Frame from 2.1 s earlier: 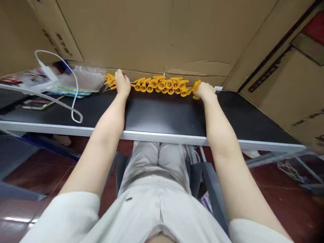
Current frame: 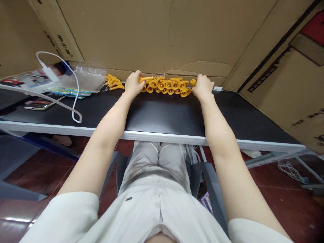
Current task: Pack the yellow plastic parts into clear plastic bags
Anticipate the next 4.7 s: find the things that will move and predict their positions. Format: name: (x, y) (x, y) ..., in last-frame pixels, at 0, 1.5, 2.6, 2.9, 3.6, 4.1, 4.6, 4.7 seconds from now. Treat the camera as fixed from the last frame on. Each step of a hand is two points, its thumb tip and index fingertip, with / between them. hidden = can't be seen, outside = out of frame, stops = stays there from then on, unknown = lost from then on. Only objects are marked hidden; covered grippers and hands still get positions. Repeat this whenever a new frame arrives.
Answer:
yellow T-handle corkscrew: (144, 79) (157, 86) stops
yellow plastic corkscrew sleeve: (193, 82) (171, 88) stops
left hand: (144, 83)/(144, 77) (155, 91)/(157, 83) (154, 90)/(156, 83) (154, 90)/(156, 83) (154, 88)/(155, 80) (153, 88)/(154, 80) (156, 88)/(156, 81) (156, 89)/(157, 81)
right hand: (192, 86)/(195, 79) (170, 91)/(167, 85) (167, 91)/(167, 85) (166, 91)/(167, 86) (169, 82)/(174, 86) (168, 85)/(174, 84) (172, 74)/(174, 89) (173, 74)/(174, 89)

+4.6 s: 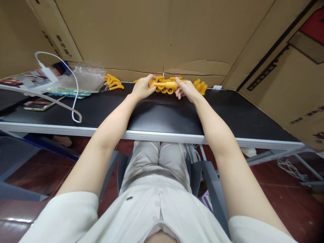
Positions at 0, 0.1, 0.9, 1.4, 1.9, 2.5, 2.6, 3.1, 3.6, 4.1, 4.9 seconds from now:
right hand: (172, 73)/(174, 88) (173, 73)/(173, 89) (168, 81)/(172, 85) (170, 71)/(175, 85) (172, 72)/(172, 85) (167, 86)/(169, 84) (168, 87)/(168, 84) (168, 85)/(168, 80) (168, 86)/(168, 82) (169, 87)/(169, 79) (168, 86)/(171, 81)

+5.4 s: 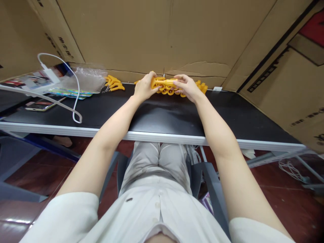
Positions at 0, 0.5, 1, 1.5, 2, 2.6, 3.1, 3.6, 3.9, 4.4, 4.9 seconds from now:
yellow T-handle corkscrew: (157, 82) (163, 76) (184, 65) (172, 79) stops
yellow plastic corkscrew sleeve: (172, 82) (179, 80) (194, 66) (175, 84) stops
yellow T-handle corkscrew: hidden hidden hidden hidden hidden hidden hidden hidden (120, 85) (124, 86) (132, 73)
yellow plastic corkscrew sleeve: hidden hidden hidden hidden hidden hidden hidden hidden hidden (194, 91) (182, 87)
left hand: (158, 88)/(157, 78) (165, 88)/(160, 69) (156, 89)/(158, 81) (156, 90)/(159, 84) (156, 90)/(159, 86) (157, 91)/(159, 87) (157, 91)/(159, 89) (135, 84)/(132, 77) (126, 94)/(118, 84) (128, 92)/(123, 85) (136, 76)/(133, 75)
right hand: (168, 80)/(173, 79) (179, 68)/(177, 75) (191, 65)/(190, 61) (172, 84)/(173, 76) (195, 84)/(199, 82) (194, 93)/(197, 84) (190, 95)/(192, 92) (189, 95)/(192, 92) (190, 96)/(194, 94) (187, 94)/(194, 86) (179, 91)/(183, 86)

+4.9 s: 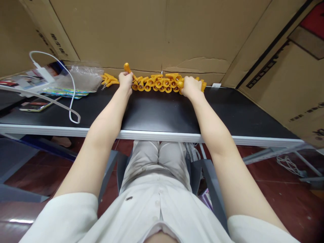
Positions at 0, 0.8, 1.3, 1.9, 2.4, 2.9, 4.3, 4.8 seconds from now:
yellow T-handle corkscrew: (129, 71) (144, 73) (149, 75) (156, 84) (155, 84) (154, 83) (151, 80) (151, 79)
yellow plastic corkscrew sleeve: (181, 84) (166, 90) (168, 88) (169, 86) (169, 86) (168, 86) (166, 82) (167, 81)
left hand: (133, 74)/(130, 72) (150, 73)/(141, 67) (153, 78)/(145, 69) (157, 89)/(155, 69) (153, 89)/(153, 74) (152, 88)/(152, 74) (150, 84)/(151, 71) (151, 82)/(152, 68)
right hand: (177, 88)/(182, 83) (163, 97)/(165, 93) (162, 93)/(165, 90) (167, 90)/(165, 86) (163, 92)/(164, 86) (163, 90)/(162, 86) (165, 83)/(167, 81) (166, 70)/(169, 83)

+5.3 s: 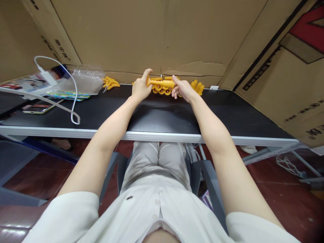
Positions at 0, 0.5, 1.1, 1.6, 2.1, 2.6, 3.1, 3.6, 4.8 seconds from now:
left hand: (150, 87)/(152, 72) (154, 83)/(152, 71) (161, 83)/(154, 73) stops
right hand: (170, 70)/(167, 85) (166, 80)/(169, 79) (168, 71)/(170, 85) (163, 84)/(169, 81) (167, 70)/(169, 85) (168, 71)/(168, 85) (165, 85)/(163, 81) (164, 85)/(163, 81) (164, 89)/(167, 81)

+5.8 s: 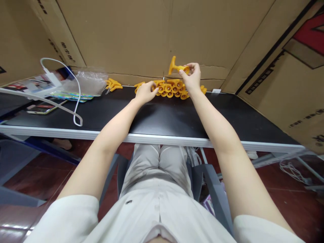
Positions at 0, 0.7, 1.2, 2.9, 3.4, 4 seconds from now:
yellow T-handle corkscrew: hidden hidden (116, 85) (119, 85) (123, 79) (129, 70)
left hand: (159, 88)/(157, 86) (157, 92)/(157, 94) (159, 94)/(158, 96) (133, 83)/(120, 88) unknown

